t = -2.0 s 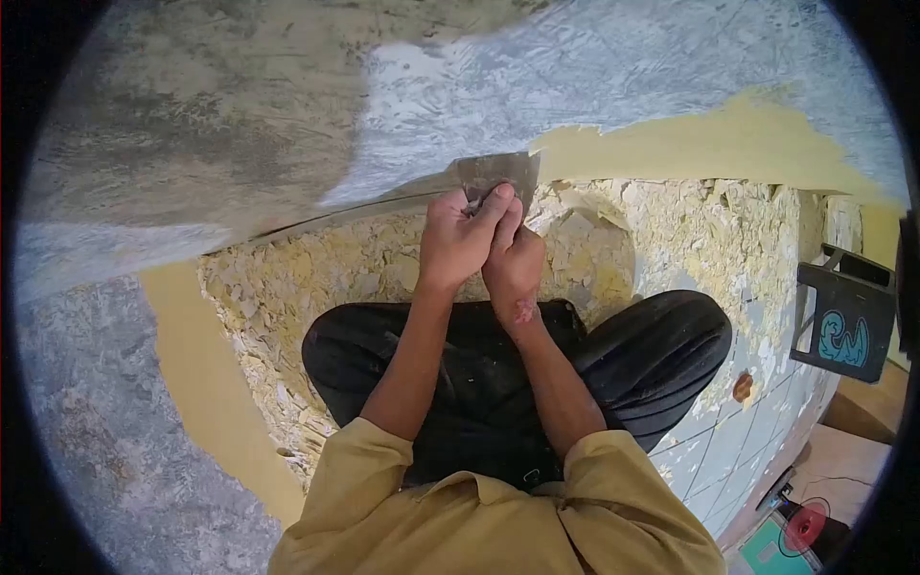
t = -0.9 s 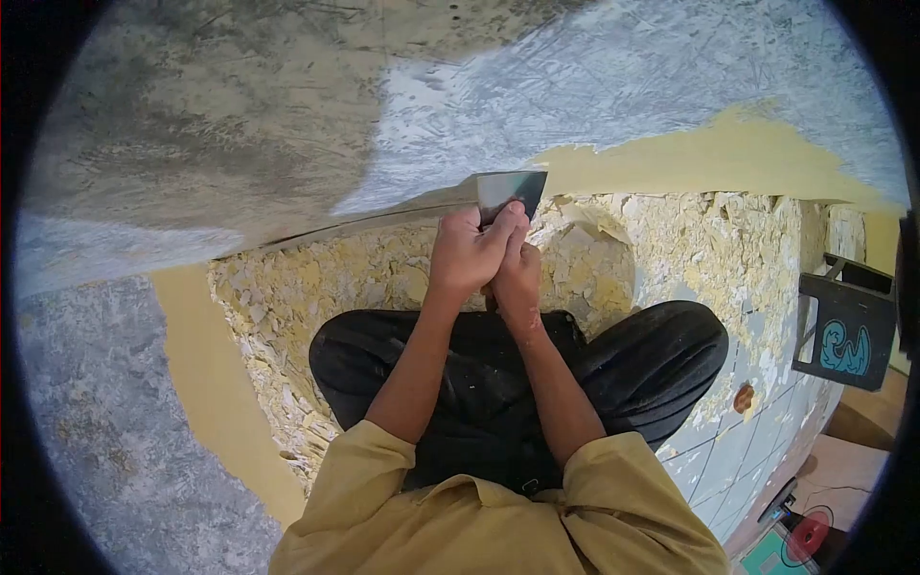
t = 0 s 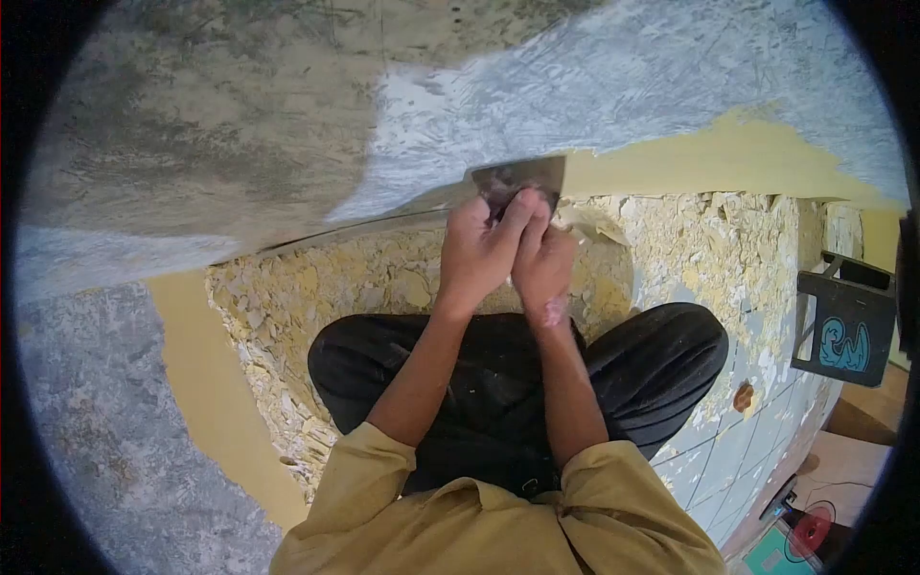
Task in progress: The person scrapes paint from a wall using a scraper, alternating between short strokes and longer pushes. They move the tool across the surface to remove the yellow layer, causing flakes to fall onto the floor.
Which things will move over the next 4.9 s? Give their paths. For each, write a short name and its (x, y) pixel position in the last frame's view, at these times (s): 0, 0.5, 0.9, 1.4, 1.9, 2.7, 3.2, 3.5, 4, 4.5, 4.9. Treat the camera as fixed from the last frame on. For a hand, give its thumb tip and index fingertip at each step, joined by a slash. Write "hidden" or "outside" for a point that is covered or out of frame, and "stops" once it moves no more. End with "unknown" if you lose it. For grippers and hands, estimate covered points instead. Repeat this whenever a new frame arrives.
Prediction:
left hand: (530, 190)/(532, 191) (509, 203)/(517, 219) (521, 198)/(529, 214) (520, 201)/(530, 216) (530, 215)/(538, 223) (516, 207)/(520, 222) (530, 202)/(535, 220) (529, 206)/(532, 222) (543, 199)/(549, 222) (541, 193)/(551, 214) (529, 191)/(538, 203)
right hand: (529, 200)/(516, 213) (514, 218)/(489, 246) (526, 216)/(517, 218) (528, 218)/(519, 237) (540, 212)/(529, 243) (525, 213)/(497, 267) (536, 211)/(515, 267) (533, 214)/(514, 274) (542, 217)/(532, 281) (543, 216)/(528, 255) (539, 207)/(514, 243)

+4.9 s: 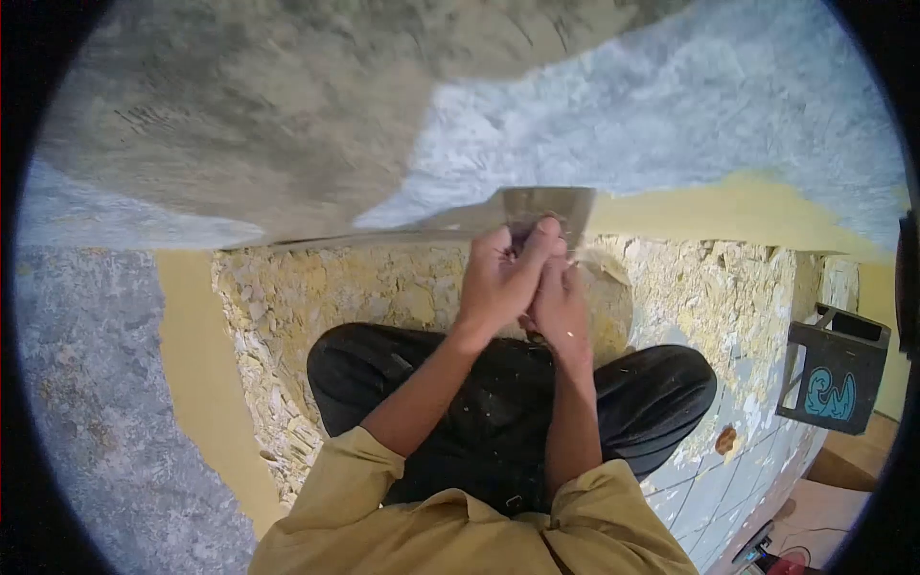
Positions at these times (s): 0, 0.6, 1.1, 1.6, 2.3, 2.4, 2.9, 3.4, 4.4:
metal paint scraper with black and yellow handle: (545, 217) (518, 230) (522, 226) (531, 226) (553, 229) (552, 231) (557, 232) (563, 234) (583, 222)
left hand: (550, 223)/(555, 235) (525, 235)/(528, 247) (528, 230)/(532, 242) (537, 229)/(540, 246) (550, 233)/(550, 243) (551, 236)/(547, 243) (544, 234)/(539, 239) (551, 229)/(551, 241) (576, 224)/(575, 229)
right hand: (555, 239)/(526, 270) (528, 250)/(502, 293) (530, 252)/(504, 286) (542, 242)/(513, 264) (517, 270)/(524, 256) (541, 256)/(508, 247) (562, 248)/(508, 245) (557, 243)/(511, 260) (560, 241)/(532, 239)

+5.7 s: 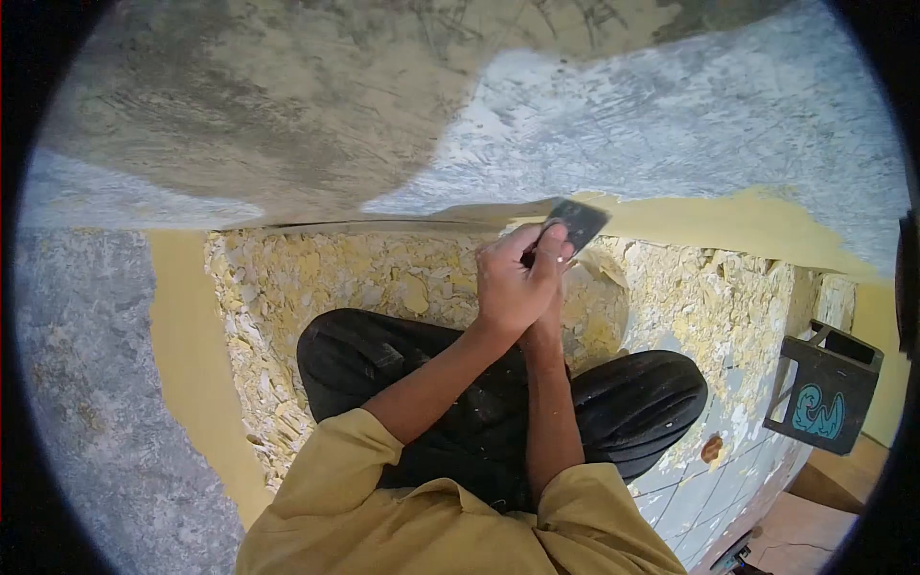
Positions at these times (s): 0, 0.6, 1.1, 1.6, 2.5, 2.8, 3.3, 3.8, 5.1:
metal paint scraper with black and yellow handle: (568, 230) (554, 231) (558, 234) (582, 234) (582, 230) (574, 230) (602, 204) (586, 234) (597, 236)
left hand: (558, 227)/(560, 241) (550, 228)/(548, 243) (554, 234)/(548, 248) (575, 232)/(565, 248) (576, 229)/(569, 245) (568, 230)/(566, 243) (590, 214)/(563, 244) (577, 241)/(572, 251) (589, 242)/(583, 259)
right hand: (506, 270)/(521, 248) (497, 276)/(517, 256) (502, 270)/(524, 254) (583, 243)/(536, 260) (578, 239)/(529, 275) (570, 238)/(523, 270) (608, 244)/(530, 238) (535, 264)/(545, 232) (596, 246)/(539, 268)

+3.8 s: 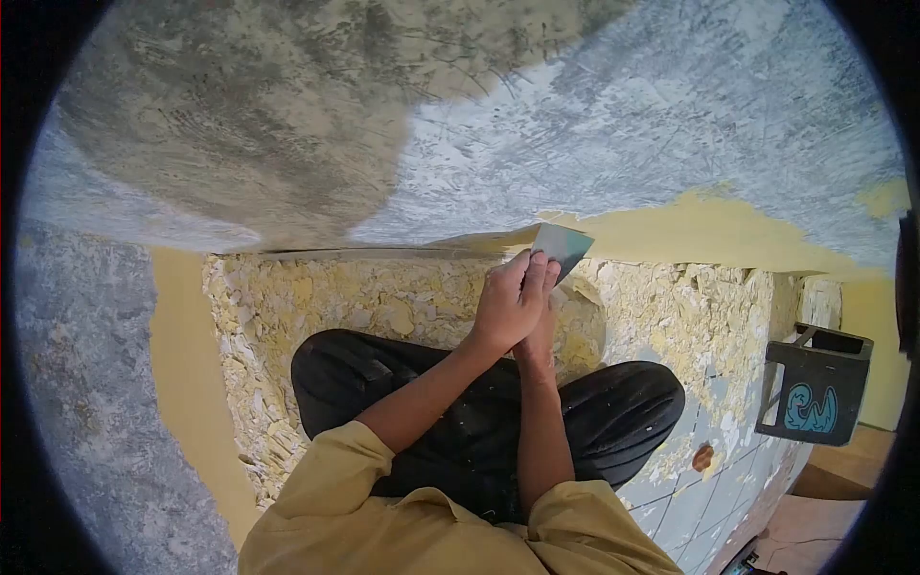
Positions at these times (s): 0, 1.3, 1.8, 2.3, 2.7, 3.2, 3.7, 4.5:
metal paint scraper with black and yellow handle: (555, 253) (562, 252) (556, 234) (567, 251) (566, 253) (575, 241) (568, 252) (565, 255)
right hand: (510, 284)/(519, 254) (562, 261)/(512, 286) (524, 262)/(535, 246) (532, 278)/(550, 253) (537, 277)/(546, 261) (527, 269)/(543, 242) (526, 289)/(545, 258) (565, 260)/(539, 283)

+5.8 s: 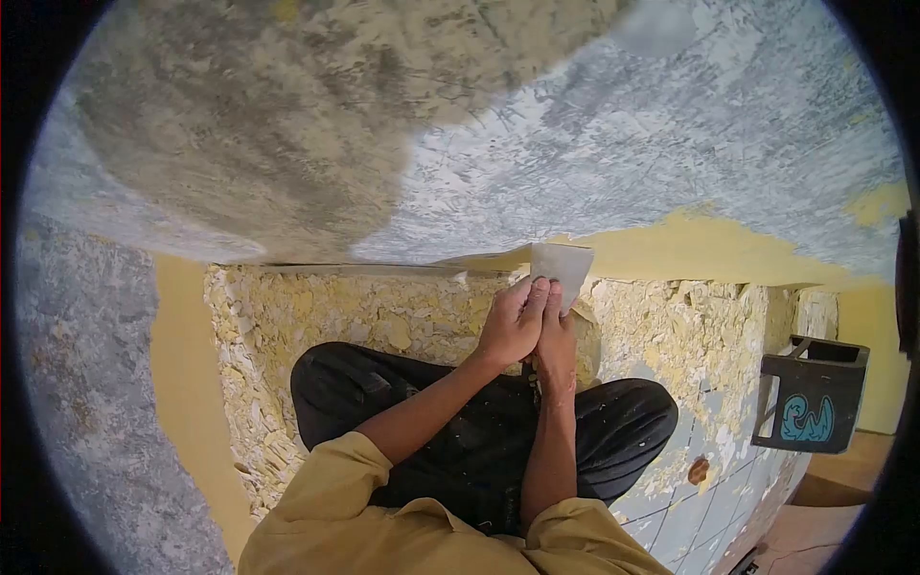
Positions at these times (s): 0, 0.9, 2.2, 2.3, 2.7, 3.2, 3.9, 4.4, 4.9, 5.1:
metal paint scraper with black and yellow handle: (558, 276) (556, 272) (557, 268) (551, 268) (503, 283) (454, 284) (468, 283) (466, 281) (565, 274) (515, 280)
left hand: (546, 283)/(548, 293) (546, 278)/(547, 289) (547, 275)/(543, 288) (541, 273)/(538, 286) (509, 284)/(493, 290) (464, 284)/(448, 295) (475, 287)/(457, 293) (470, 283)/(451, 295) (561, 280)/(550, 281) (513, 291)/(500, 295)
right hand: (556, 283)/(534, 310) (549, 287)/(537, 285) (512, 301)/(530, 275) (511, 300)/(524, 275) (504, 296)/(460, 301) (469, 295)/(426, 326) (470, 294)/(428, 312) (471, 294)/(428, 308) (531, 288)/(521, 287) (501, 294)/(466, 294)

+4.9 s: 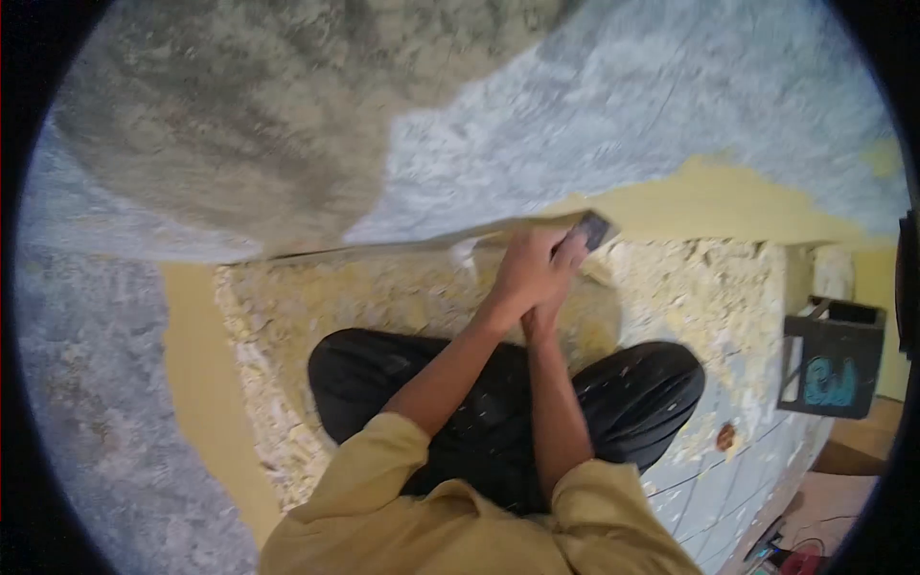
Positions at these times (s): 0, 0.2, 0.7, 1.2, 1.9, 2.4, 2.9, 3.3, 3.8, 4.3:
metal paint scraper with black and yellow handle: (581, 237) (529, 247) (451, 260) (460, 260) (459, 248) (472, 258) (481, 249) stops
left hand: (577, 243)/(565, 246) (527, 258)/(514, 264) (457, 257)/(440, 267) (465, 258)/(454, 259) (491, 338)/(515, 247) (471, 271)/(452, 250) (484, 255)/(464, 266) stops
right hand: (546, 255)/(536, 255) (515, 263)/(480, 266) (461, 268)/(432, 309) (466, 273)/(435, 290) (470, 273)/(442, 289) (482, 279)/(445, 284) (489, 267)/(450, 291) (487, 267)/(451, 298) (492, 261)/(457, 277) (488, 263)/(459, 277)

